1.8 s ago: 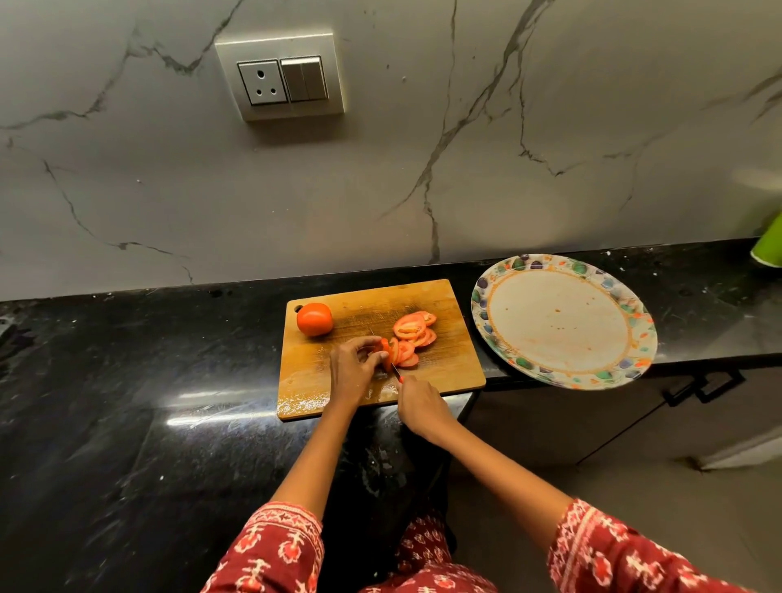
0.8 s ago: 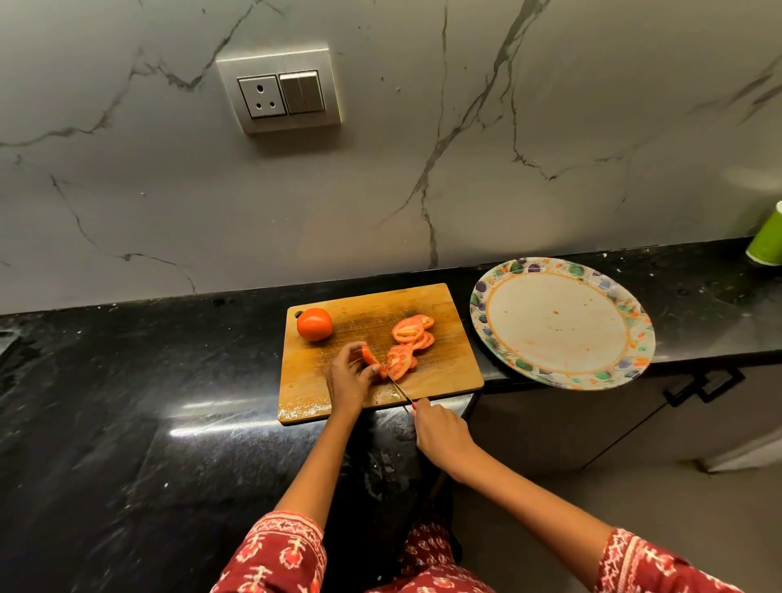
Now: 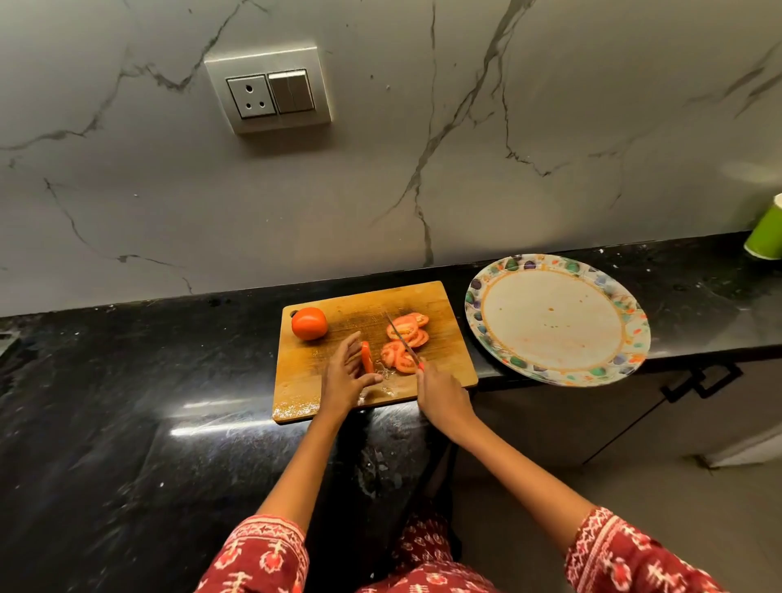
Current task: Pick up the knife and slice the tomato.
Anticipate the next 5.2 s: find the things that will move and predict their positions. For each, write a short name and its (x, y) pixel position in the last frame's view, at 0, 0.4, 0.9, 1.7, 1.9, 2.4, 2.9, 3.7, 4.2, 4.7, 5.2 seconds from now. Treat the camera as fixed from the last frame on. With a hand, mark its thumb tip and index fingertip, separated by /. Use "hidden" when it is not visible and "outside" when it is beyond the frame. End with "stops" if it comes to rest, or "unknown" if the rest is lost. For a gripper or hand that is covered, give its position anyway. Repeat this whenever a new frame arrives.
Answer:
red-handled knife: (407, 346) (434, 334) (435, 335) (423, 308) (421, 294) (417, 284) (389, 288) (414, 308) (414, 313) (388, 334) (389, 339)
round red tomato: (309, 323) (309, 323) (309, 323) (309, 323) (309, 323) (309, 323) (310, 320) (365, 342) (364, 341) (368, 339) (362, 344)
pile of tomato slices: (404, 341) (404, 341) (403, 345) (408, 334) (406, 319) (405, 312) stops
tomato end piece: (367, 357) (382, 356) (388, 360) hidden hidden hidden hidden hidden hidden hidden hidden
left hand: (381, 383)/(360, 338) (393, 385)/(368, 334) (392, 384)/(373, 339) (408, 352)/(384, 318) (408, 336)/(384, 303) (385, 348)/(372, 313) (335, 332)/(304, 299) (370, 353)/(362, 326) (379, 349)/(363, 321) (382, 353)/(370, 323) (372, 354)/(355, 325)
right hand: (418, 369)/(424, 365) (441, 353)/(444, 364) (445, 357)/(446, 367) (410, 352)/(431, 334) (408, 335)/(429, 317) (423, 320)/(427, 302) (396, 322)/(398, 308) (418, 351)/(422, 335) (415, 354)/(420, 344) (398, 347)/(399, 364) (399, 354)/(402, 377)

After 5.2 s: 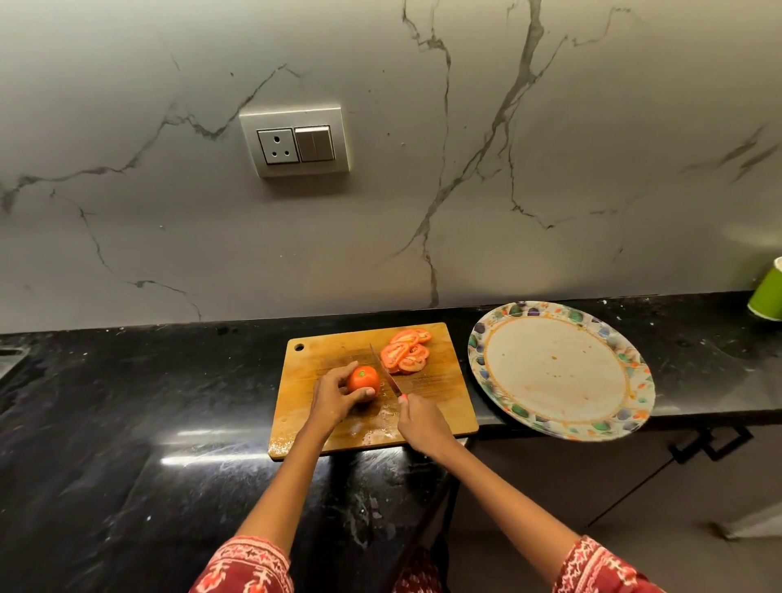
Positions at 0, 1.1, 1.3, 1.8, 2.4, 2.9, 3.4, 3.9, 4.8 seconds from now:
right hand: (399, 395)/(401, 419) (397, 415)/(394, 410) (389, 407)/(389, 403) (394, 415)/(392, 412) (396, 415)/(392, 412) (407, 409)/(407, 411) (391, 407)/(393, 397) stops

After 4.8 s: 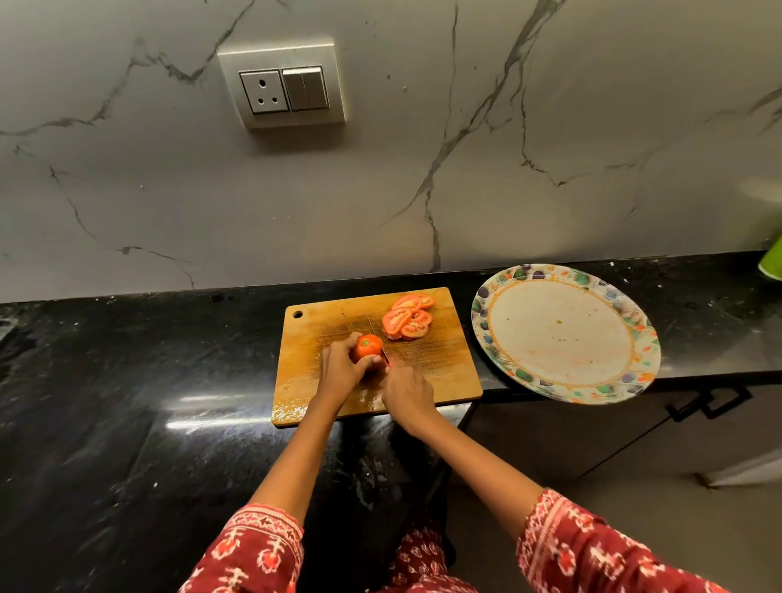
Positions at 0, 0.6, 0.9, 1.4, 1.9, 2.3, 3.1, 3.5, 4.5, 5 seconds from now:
red-handled knife: (385, 356) (385, 362) (391, 379) (386, 344) (385, 347) (384, 346) (386, 355) (386, 361) (391, 347) (384, 350)
right hand: (391, 373)/(394, 359) (395, 380)/(393, 367) (405, 396)/(405, 400) (398, 365)/(400, 373) (397, 370)/(400, 368) (395, 371)/(397, 364) (397, 373)/(399, 375) (394, 379)/(395, 387) (402, 369)/(403, 380) (397, 373)/(396, 376)

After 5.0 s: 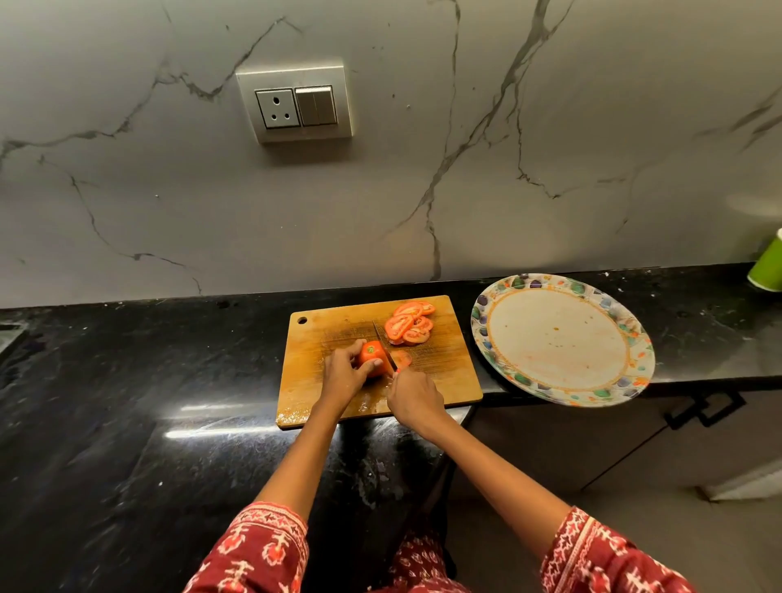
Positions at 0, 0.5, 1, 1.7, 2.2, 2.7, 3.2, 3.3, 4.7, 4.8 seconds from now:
red-handled knife: (387, 353) (384, 345) (385, 347) (391, 376) (402, 370) (390, 355) (381, 341) (381, 343) (398, 389) (396, 385)
right hand: (399, 375)/(399, 379) (389, 373)/(393, 372) (390, 370)/(391, 373) (399, 396)/(399, 396) (416, 395)/(417, 399) (401, 377)/(401, 389) (388, 363)/(393, 367) (390, 368)/(394, 372) (416, 409)/(416, 409) (416, 406)/(414, 405)

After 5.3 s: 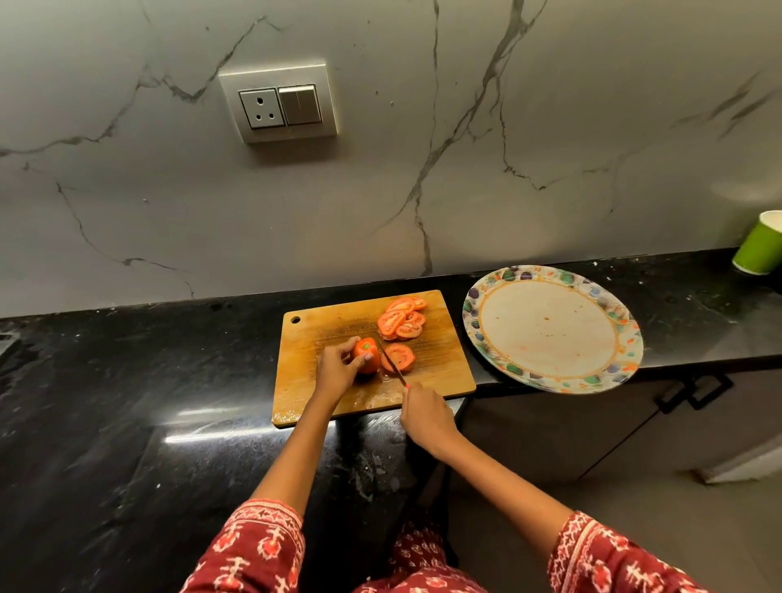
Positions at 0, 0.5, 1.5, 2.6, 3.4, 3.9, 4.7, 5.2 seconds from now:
red-handled knife: (393, 364) (384, 351) (382, 348) (384, 375) (392, 358) (379, 349) stops
right hand: (406, 387)/(410, 392) (395, 369)/(398, 379) (392, 368)/(393, 372) (390, 386)/(395, 393) (403, 375)/(407, 386) (395, 371)/(399, 378) (394, 373)/(396, 374) (388, 371)/(392, 375)

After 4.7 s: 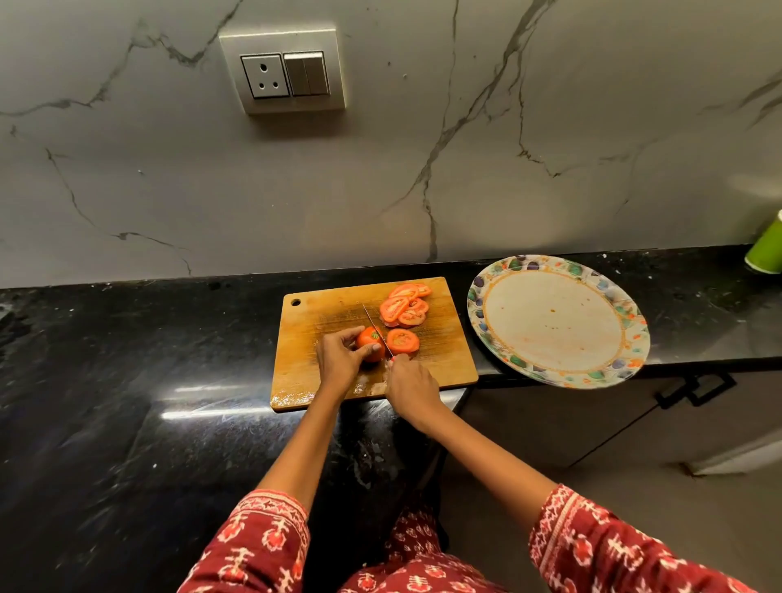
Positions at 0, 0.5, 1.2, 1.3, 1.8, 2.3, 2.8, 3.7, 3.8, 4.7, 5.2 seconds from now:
red-handled knife: (380, 336) (380, 339) (378, 345) (377, 342) (391, 369) (381, 340) (378, 336) (377, 340) (375, 338) (373, 339) (395, 381)
right hand: (396, 364)/(398, 365) (390, 361)/(393, 365) (389, 370)/(391, 371) (389, 366)/(390, 367) (407, 389)/(408, 391) (393, 356)/(398, 367) (391, 358)/(394, 361) (388, 363)/(394, 369) (386, 360)/(391, 365) (389, 362)/(391, 358) (416, 400)/(417, 397)

